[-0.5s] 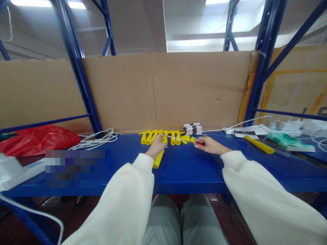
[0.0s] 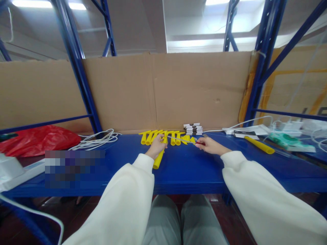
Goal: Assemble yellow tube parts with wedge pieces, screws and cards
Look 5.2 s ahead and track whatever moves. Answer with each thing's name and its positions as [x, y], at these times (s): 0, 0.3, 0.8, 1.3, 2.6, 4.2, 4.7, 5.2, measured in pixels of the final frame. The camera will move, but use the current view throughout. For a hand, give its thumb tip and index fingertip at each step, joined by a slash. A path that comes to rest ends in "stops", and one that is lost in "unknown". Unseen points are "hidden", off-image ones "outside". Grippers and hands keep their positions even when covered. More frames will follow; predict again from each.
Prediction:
red-handled screwdriver: [188, 142] [188, 141] [188, 142] [188, 142] [194, 149] [198, 148] stops
yellow T-shaped tube handle: [160, 156] [160, 155] [160, 155] [160, 156] [164, 155] [172, 152] [173, 154] [173, 154]
left hand: [167, 145]/[166, 136] [167, 145]/[166, 135] [167, 145]/[166, 136] [168, 144]/[165, 135] [171, 146]/[171, 138] [176, 144]/[173, 138] [178, 145]/[175, 139] [179, 147]/[176, 139]
right hand: [195, 144]/[198, 147] [193, 147]/[198, 144] [193, 144]/[197, 147] [192, 145]/[198, 149] [202, 149]/[201, 149] unknown

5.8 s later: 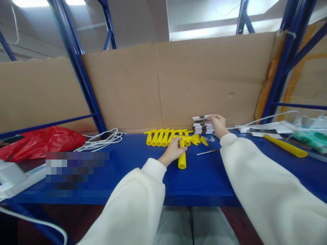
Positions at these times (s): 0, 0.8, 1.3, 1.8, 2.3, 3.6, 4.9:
yellow T-shaped tube handle: [182, 154] [181, 151] [173, 137] [170, 136] [172, 136] [198, 148] [206, 151]
black and white card sleeve: [202, 118] [206, 121] [197, 129] [199, 137] [191, 143] [190, 138] [191, 138]
left hand: [187, 147]/[183, 139] [183, 144]/[179, 139] [175, 129]/[173, 129] [168, 126]/[168, 129] [168, 130]/[168, 132] [178, 131]/[180, 132] [190, 139]/[187, 135]
right hand: [208, 115]/[208, 116] [212, 122]/[213, 123] [204, 127]/[204, 126] [204, 131]/[202, 129] [197, 136]/[195, 135] [196, 134]/[196, 134] [198, 132]/[196, 132]

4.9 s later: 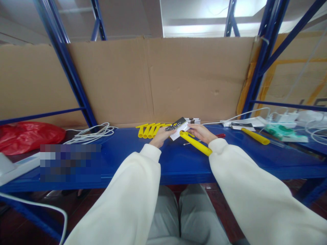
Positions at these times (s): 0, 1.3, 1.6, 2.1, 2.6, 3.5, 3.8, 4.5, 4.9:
yellow T-shaped tube handle: [192, 141] [191, 140] [192, 138] [192, 139] [192, 140] [192, 139] [204, 130] [233, 132] [247, 134]
black and white card sleeve: [177, 128] [174, 128] [174, 125] [174, 126] [175, 126] [177, 123] [190, 115] [220, 121] [235, 124]
left hand: [178, 131]/[176, 128] [167, 128]/[163, 124] [175, 127]/[174, 127] [173, 127]/[173, 127] [171, 126]/[172, 126] [171, 123]/[171, 124] [173, 124]/[173, 125] [175, 128]/[175, 127] [176, 129]/[176, 128]
right hand: [185, 125]/[184, 125] [181, 134]/[177, 126] [183, 131]/[178, 122] [181, 135]/[177, 128] [180, 134]/[174, 130] [181, 133]/[176, 130] [194, 123]/[188, 121] unknown

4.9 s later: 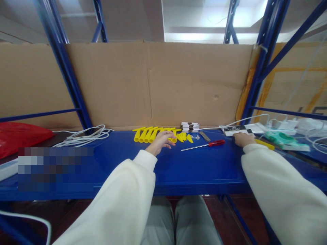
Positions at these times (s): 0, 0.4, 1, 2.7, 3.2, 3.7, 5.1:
yellow T-shaped tube handle: [137, 135] [137, 135] [137, 135] [137, 134] [136, 134] [137, 133] [142, 120]
left hand: [174, 134]/[174, 133] [174, 135]/[174, 134] [168, 133]/[168, 131] [139, 137]/[136, 137] [137, 139]/[133, 135] [136, 133]/[136, 133] [150, 131]/[146, 128]
right hand: [236, 137]/[232, 137] [241, 136]/[239, 137] unknown

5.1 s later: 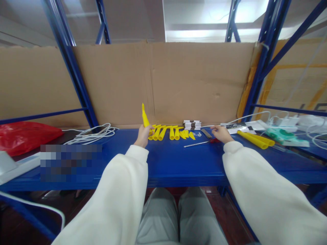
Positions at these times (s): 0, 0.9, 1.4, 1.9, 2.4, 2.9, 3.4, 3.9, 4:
yellow T-shaped tube handle: [145, 118] [159, 123] [168, 134] [166, 137] stops
flat metal blade: [206, 133] [206, 133] [206, 133] [206, 133] [205, 133] [205, 132] [206, 130] [199, 116] [196, 113]
left hand: [153, 128]/[149, 125] [160, 128]/[159, 127] [170, 133]/[170, 130] [172, 136]/[173, 132] stops
right hand: [213, 131]/[209, 129] [213, 131]/[208, 129] [212, 132]/[208, 130] [208, 135]/[207, 137] [203, 133]/[210, 136] [200, 129]/[209, 135] [210, 132]/[209, 134] [204, 119]/[203, 121] [201, 117]/[199, 119]

